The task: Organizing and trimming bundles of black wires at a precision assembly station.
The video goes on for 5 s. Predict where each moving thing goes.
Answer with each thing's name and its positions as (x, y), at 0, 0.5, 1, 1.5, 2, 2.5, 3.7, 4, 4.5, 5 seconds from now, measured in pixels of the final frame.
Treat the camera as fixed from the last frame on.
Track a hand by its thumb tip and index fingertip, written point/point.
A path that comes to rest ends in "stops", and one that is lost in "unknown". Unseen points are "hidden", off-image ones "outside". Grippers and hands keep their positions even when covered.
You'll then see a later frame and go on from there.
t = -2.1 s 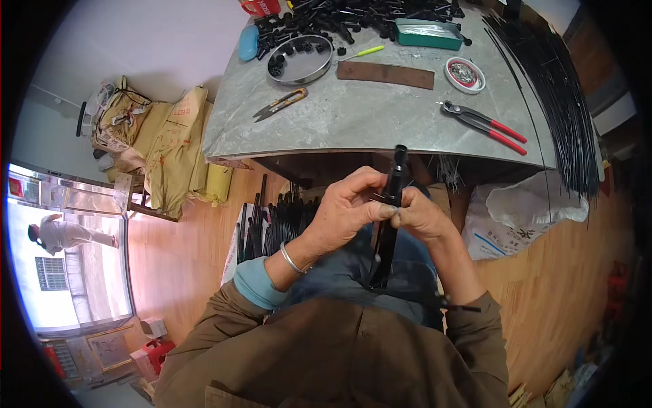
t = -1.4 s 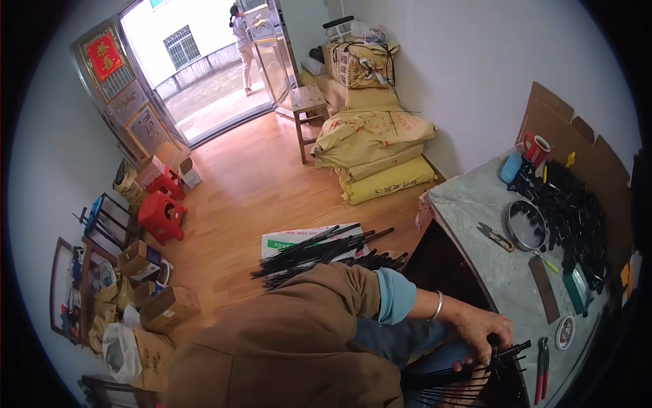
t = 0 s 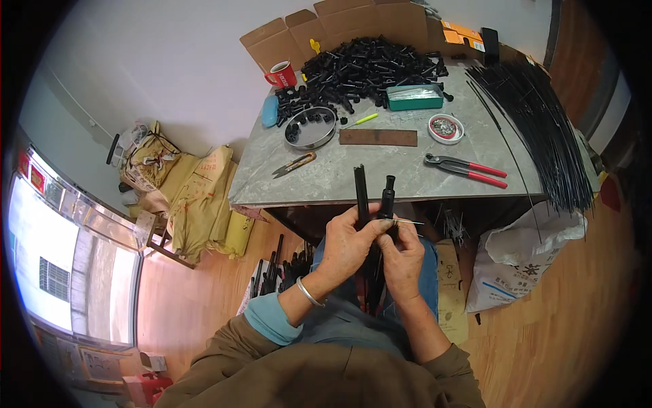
left hand: (386, 222)/(384, 209) (381, 227)/(378, 214) (373, 221)/(374, 212) (364, 219)/(372, 214) (370, 230)/(379, 212) (364, 229)/(377, 217) (381, 226)/(385, 217) (374, 220)/(382, 212) (376, 223)/(379, 217) (375, 227)/(380, 218)
right hand: (379, 231)/(387, 214) (381, 236)/(383, 240) (374, 237)/(377, 240) (374, 238)/(387, 249) (373, 238)/(384, 250) (373, 240)/(384, 250) (376, 238)/(388, 248) (373, 237)/(381, 245) stops

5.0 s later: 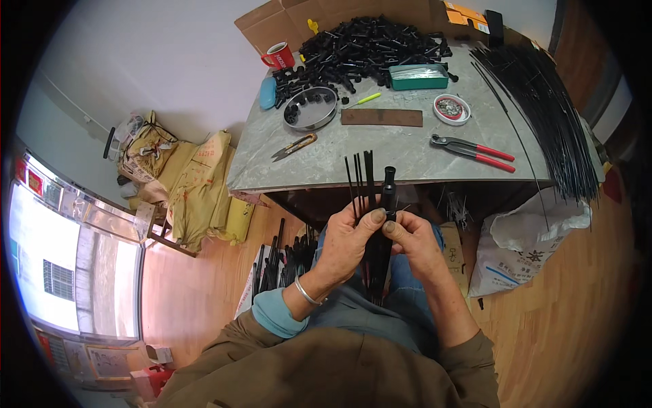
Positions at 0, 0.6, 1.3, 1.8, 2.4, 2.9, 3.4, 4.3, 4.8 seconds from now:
bundle of black umbrella ribs with plastic runner: (377, 233) (374, 230) (378, 230) (379, 230) (380, 224) (382, 224) (377, 222) (383, 221) (368, 230)
left hand: (381, 213)/(385, 202) (382, 212)/(386, 200) (383, 212)/(387, 199) (384, 208)/(398, 207) (380, 194)/(402, 201) (381, 193)/(409, 209) (378, 190)/(398, 194) (389, 197)/(402, 207) (379, 213)/(385, 213)
right hand: (384, 223)/(388, 230) (375, 227)/(383, 233) (386, 225)/(398, 234) (385, 225)/(390, 207) (384, 221)/(387, 201) (390, 226)/(403, 212) (380, 216)/(396, 189) (419, 202)/(415, 209) (476, 159)/(482, 153)

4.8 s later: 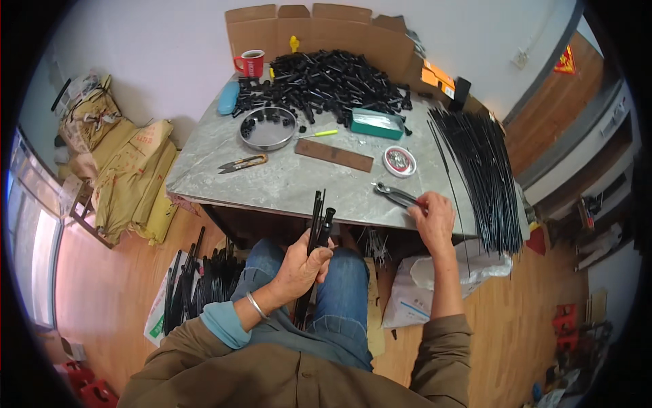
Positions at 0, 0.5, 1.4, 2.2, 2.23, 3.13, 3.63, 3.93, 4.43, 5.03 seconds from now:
bundle of black umbrella ribs with plastic runner: (313, 260) (308, 252) (321, 259) (317, 256) (319, 257) stops
red-handled end-cutting pliers: (407, 202) (399, 245) (361, 285) (364, 286) (366, 287) (373, 303) (369, 295) (376, 284) (359, 296) (379, 276)
left hand: (328, 247)/(329, 246) (317, 225)/(327, 239) (332, 239)/(337, 250) (326, 238)/(336, 248) (328, 238)/(337, 249) (334, 239)/(343, 258) (340, 239)/(347, 253) (334, 236)/(340, 252) (348, 236)/(347, 253) (344, 234)/(340, 257)
right hand: (416, 209)/(423, 205) (394, 262)/(403, 259) (366, 303)/(370, 296) (376, 303)/(372, 291) (373, 307)/(369, 295) (368, 316)/(367, 325) (370, 306)/(377, 300) (391, 304)/(400, 288) (351, 320)/(363, 308) (398, 295)/(396, 280)

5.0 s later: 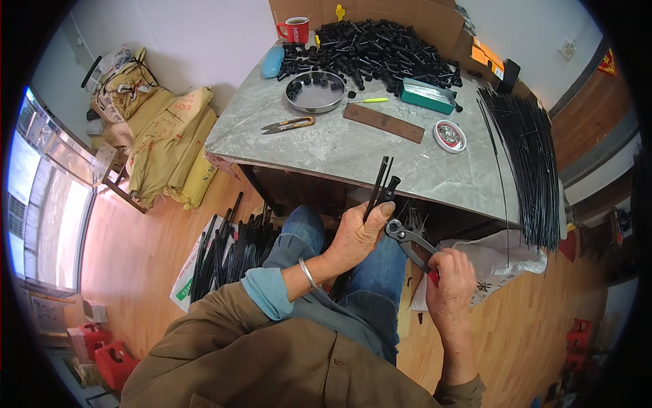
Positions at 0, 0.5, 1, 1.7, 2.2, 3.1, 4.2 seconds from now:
bundle of black umbrella ribs with plastic runner: (365, 228) (364, 230) (360, 229) (364, 234) (365, 235) (360, 227) (348, 206)
red-handled end-cutting pliers: (420, 253) (401, 271) (408, 262) (404, 288) (407, 284) (397, 272) (447, 128)
left hand: (390, 204)/(382, 229) (386, 203)/(385, 222) (379, 205)/(381, 225) (389, 222)/(383, 232) (380, 221)/(382, 233) (376, 204)/(381, 232) (362, 174)/(370, 196)
right hand: (436, 275)/(437, 259) (402, 296)/(402, 285) (411, 284)/(415, 277) (415, 316)/(404, 315) (409, 314)/(409, 313) (394, 285)/(379, 291) (449, 132)/(455, 132)

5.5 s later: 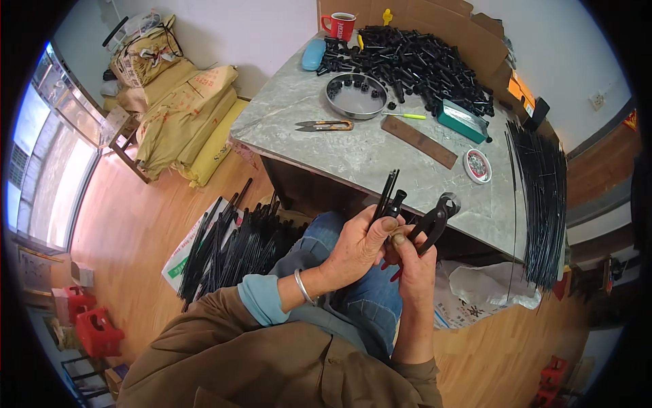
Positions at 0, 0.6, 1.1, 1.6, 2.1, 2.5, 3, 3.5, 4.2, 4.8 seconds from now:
bundle of black umbrella ribs with plastic runner: (373, 235) (386, 241) (379, 233) (377, 235) (379, 234) (379, 234) (375, 230) (387, 238) (375, 239) (380, 241)
red-handled end-cutting pliers: (424, 233) (434, 224) (429, 236) (428, 238) (429, 238) (430, 239) (425, 248) (411, 300) (414, 294) (413, 270)
left hand: (394, 217)/(399, 224) (405, 233)/(402, 244) (396, 216)/(402, 221) (396, 215)/(403, 220) (398, 216)/(401, 224) (399, 218)/(405, 219) (393, 206)/(403, 232) (406, 217)/(405, 248) (394, 210)/(396, 244) (404, 214)/(401, 228)
right hand: (399, 235)/(394, 238) (416, 217)/(414, 218) (407, 231)/(400, 234) (401, 235)/(394, 237) (402, 234)/(395, 238) (404, 234)/(395, 237) (411, 254)/(405, 250) (401, 305)/(387, 300) (405, 297)/(397, 298) (402, 280)/(414, 273)

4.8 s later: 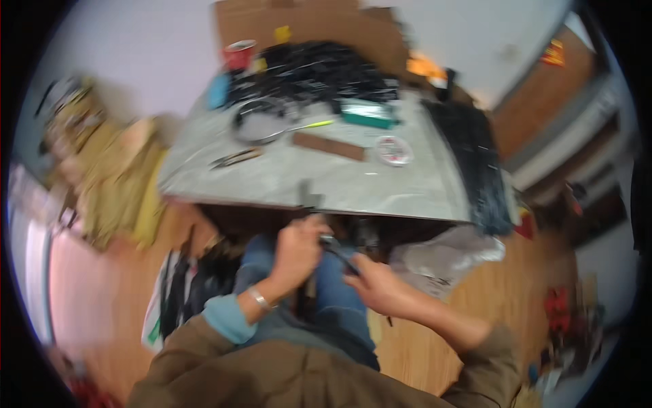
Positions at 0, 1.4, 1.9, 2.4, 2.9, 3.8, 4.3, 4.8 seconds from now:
bundle of black umbrella ribs with plastic runner: (308, 250) (338, 269) (307, 268) (313, 260) (303, 258) (305, 236) (307, 248) (307, 251)
red-handled end-cutting pliers: (349, 265) (366, 184) stops
left hand: (320, 218)/(325, 231) (361, 256)/(363, 244) (320, 226)/(312, 235) (314, 219)/(313, 235) (305, 206)/(309, 216) (313, 171)/(317, 178) (311, 196)/(320, 198) (305, 198)/(313, 198)
right hand: (343, 278)/(353, 267) (312, 264)/(315, 255) (313, 251)/(314, 248) (315, 242)/(323, 255) (305, 240)/(302, 236) (309, 216)/(305, 221) (308, 229)/(304, 234) (309, 233)/(305, 240)

